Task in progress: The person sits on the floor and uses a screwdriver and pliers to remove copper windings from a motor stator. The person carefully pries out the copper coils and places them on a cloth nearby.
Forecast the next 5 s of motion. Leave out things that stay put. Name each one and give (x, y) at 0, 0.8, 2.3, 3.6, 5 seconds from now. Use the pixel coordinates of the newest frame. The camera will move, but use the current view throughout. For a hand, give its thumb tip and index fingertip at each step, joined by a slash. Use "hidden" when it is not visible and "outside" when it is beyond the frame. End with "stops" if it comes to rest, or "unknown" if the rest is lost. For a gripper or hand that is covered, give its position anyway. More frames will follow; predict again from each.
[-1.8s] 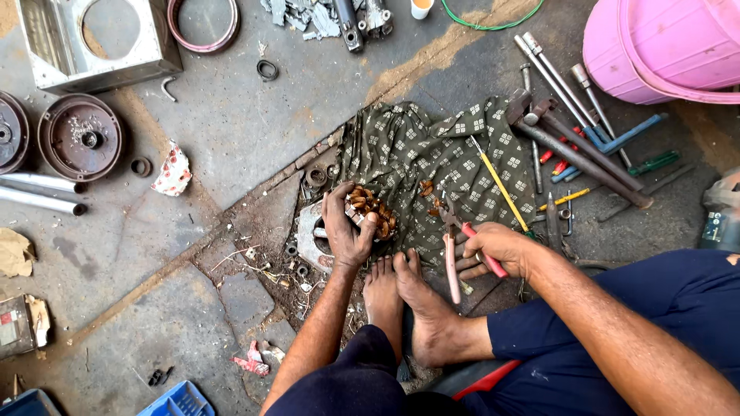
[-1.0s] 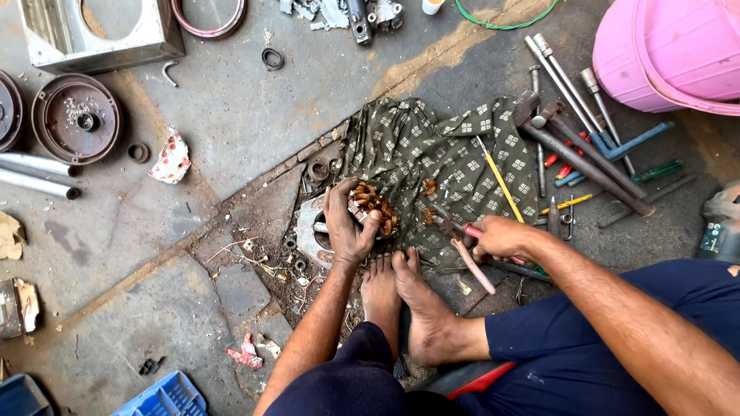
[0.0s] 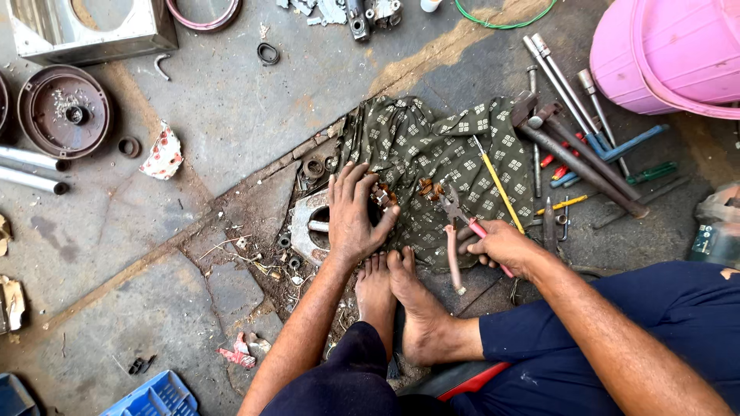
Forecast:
pliers with red and pink handles: (461, 225) (456, 236) (457, 235) (462, 240) (407, 257)
motor stator with copper windings: (376, 200) (387, 175) (387, 188) (346, 225) (339, 227)
left hand: (401, 208)/(378, 175) (424, 199)/(422, 190) (407, 214)/(378, 163) (376, 249)/(320, 221) (330, 236)/(320, 201)
right hand: (470, 248)/(460, 239) (461, 266)/(443, 256) (476, 254)/(471, 244) (478, 254)/(477, 252) (425, 287)/(420, 273)

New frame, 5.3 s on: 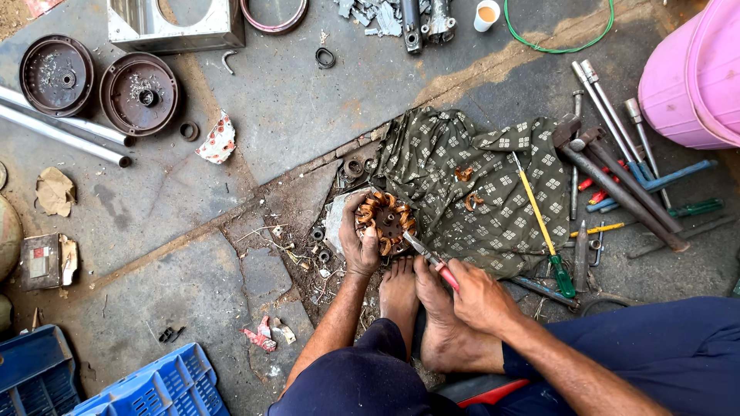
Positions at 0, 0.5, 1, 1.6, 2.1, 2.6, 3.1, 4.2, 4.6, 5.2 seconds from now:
pliers with red and pink handles: (436, 262) (479, 224) (499, 229) (475, 248) (443, 253) (440, 256) (431, 251) (491, 239) (444, 244) (448, 237)
right hand: (458, 285)/(450, 264) (484, 259)/(481, 240) (507, 253)/(499, 245) (488, 283)/(472, 267) (457, 284)/(446, 277) (438, 278)/(432, 270) (437, 271)/(442, 251) (496, 269)/(482, 253) (457, 277)/(449, 265) (463, 265)/(452, 255)

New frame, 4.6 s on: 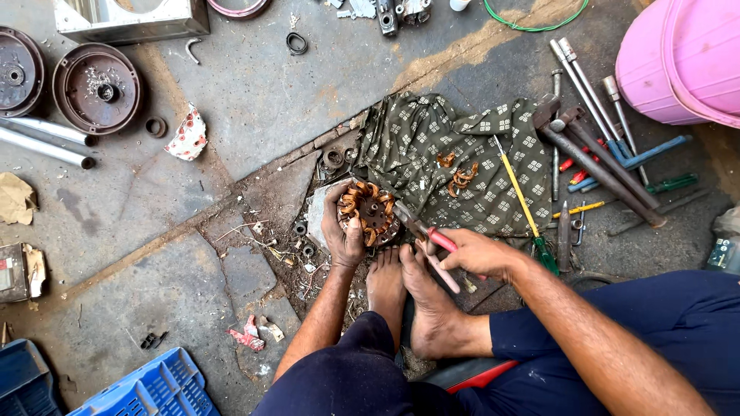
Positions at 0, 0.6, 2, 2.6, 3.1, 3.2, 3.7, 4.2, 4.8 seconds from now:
pliers with red and pink handles: (427, 236) (430, 228) (433, 221) (428, 234) (433, 222) (447, 216) (488, 215) (439, 233) (419, 231)
copper coil piece: hidden hidden hidden (392, 196) (400, 186) (416, 181) (467, 168) stops
right hand: (440, 268)/(432, 256) (446, 255)/(434, 246) (447, 251)/(438, 238) (437, 253)/(441, 239) (446, 238)/(452, 217) (451, 238)/(461, 220) (489, 236)/(477, 231) (447, 253)/(431, 247) (431, 251)/(408, 249)

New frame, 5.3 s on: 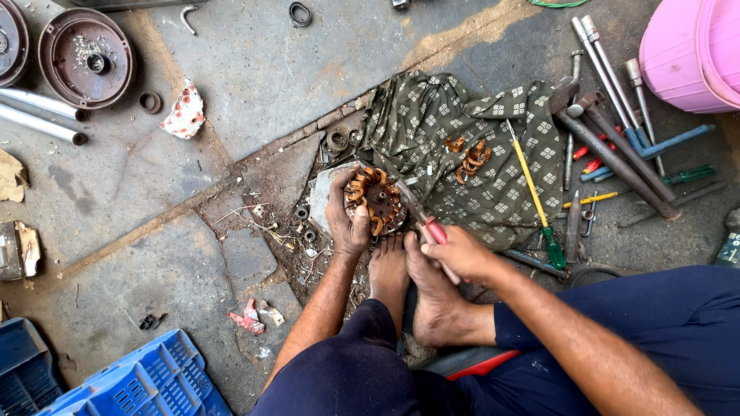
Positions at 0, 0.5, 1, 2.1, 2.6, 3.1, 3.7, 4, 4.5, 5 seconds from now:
pliers with red and pink handles: (425, 223) (484, 201) (491, 208) (443, 225) (429, 193) (425, 183) (430, 216) (481, 167) (492, 208) (446, 243)
copper coil piece: hidden hidden hidden hidden (373, 175) (373, 179) (401, 168) (455, 112) (479, 152) hidden
right hand: (424, 245)/(428, 244) (476, 228)/(472, 224) (493, 229)/(480, 221) (457, 256)/(452, 240) (449, 220)/(443, 210) (460, 195)/(454, 186) (432, 221)/(435, 216) (477, 197)/(477, 191) (490, 225)/(475, 219) (452, 272)/(443, 262)

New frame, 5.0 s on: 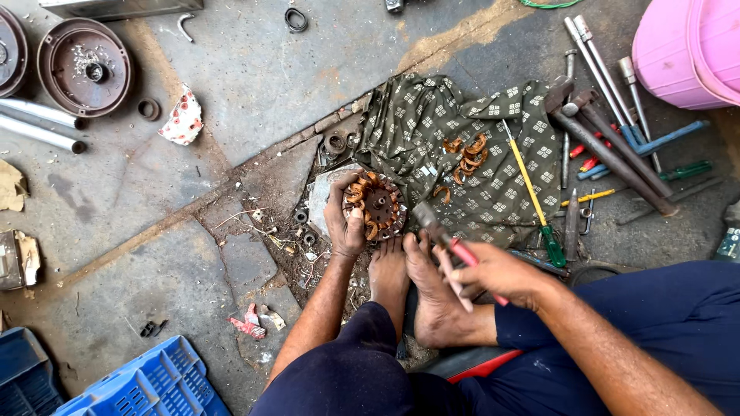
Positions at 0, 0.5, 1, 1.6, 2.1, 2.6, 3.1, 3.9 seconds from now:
pliers with red and pink handles: (445, 244) (416, 262) (458, 225) (470, 240) (468, 242) (469, 241) (463, 239) (431, 194)
motor stator with copper windings: (373, 205) (373, 203) (374, 206) (374, 217) (368, 224) (368, 216) (365, 207) (369, 209)
left hand: (358, 209)/(356, 176) (358, 209)/(357, 176) (356, 211)/(359, 175) (380, 208)/(373, 169) (374, 218)/(367, 185) (364, 215)/(351, 197) (367, 216)/(338, 220) (372, 230)/(353, 192)
right hand: (452, 273)/(443, 263) (427, 297)/(414, 275) (467, 253)/(465, 213) (475, 266)/(476, 229) (475, 269)/(475, 234) (474, 267)/(475, 232) (467, 265)/(465, 234) (462, 211)/(433, 174)

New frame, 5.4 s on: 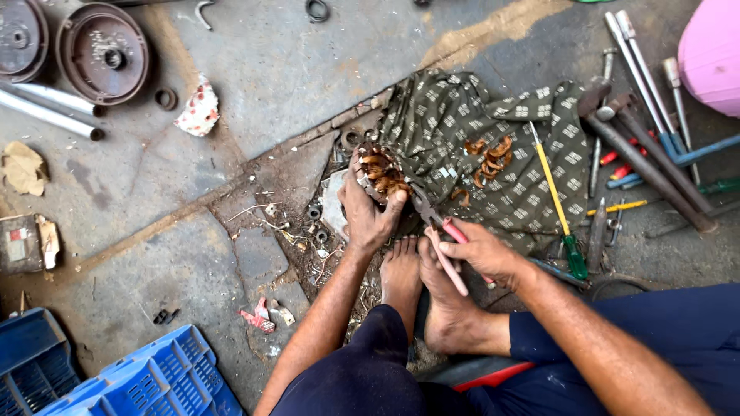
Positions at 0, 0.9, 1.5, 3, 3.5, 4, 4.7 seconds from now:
pliers with red and pink handles: (439, 229) (516, 193) (510, 211) (501, 237) (470, 241) (447, 210) (435, 201)
motor stator with copper windings: (379, 173) (387, 183) (388, 185) (416, 180) (382, 189) stops
left hand: (400, 188)/(356, 148) (397, 203)/(358, 155) (394, 202)/(363, 158) (430, 180)/(422, 145) (367, 188)/(348, 163) (373, 197)/(343, 165) (374, 198)/(345, 164)
right hand: (440, 245)/(433, 240) (512, 210)/(502, 205) (519, 240)/(515, 228) (505, 278)/(494, 264) (480, 281)/(469, 269) (461, 240)/(448, 210) (458, 224)/(454, 191)

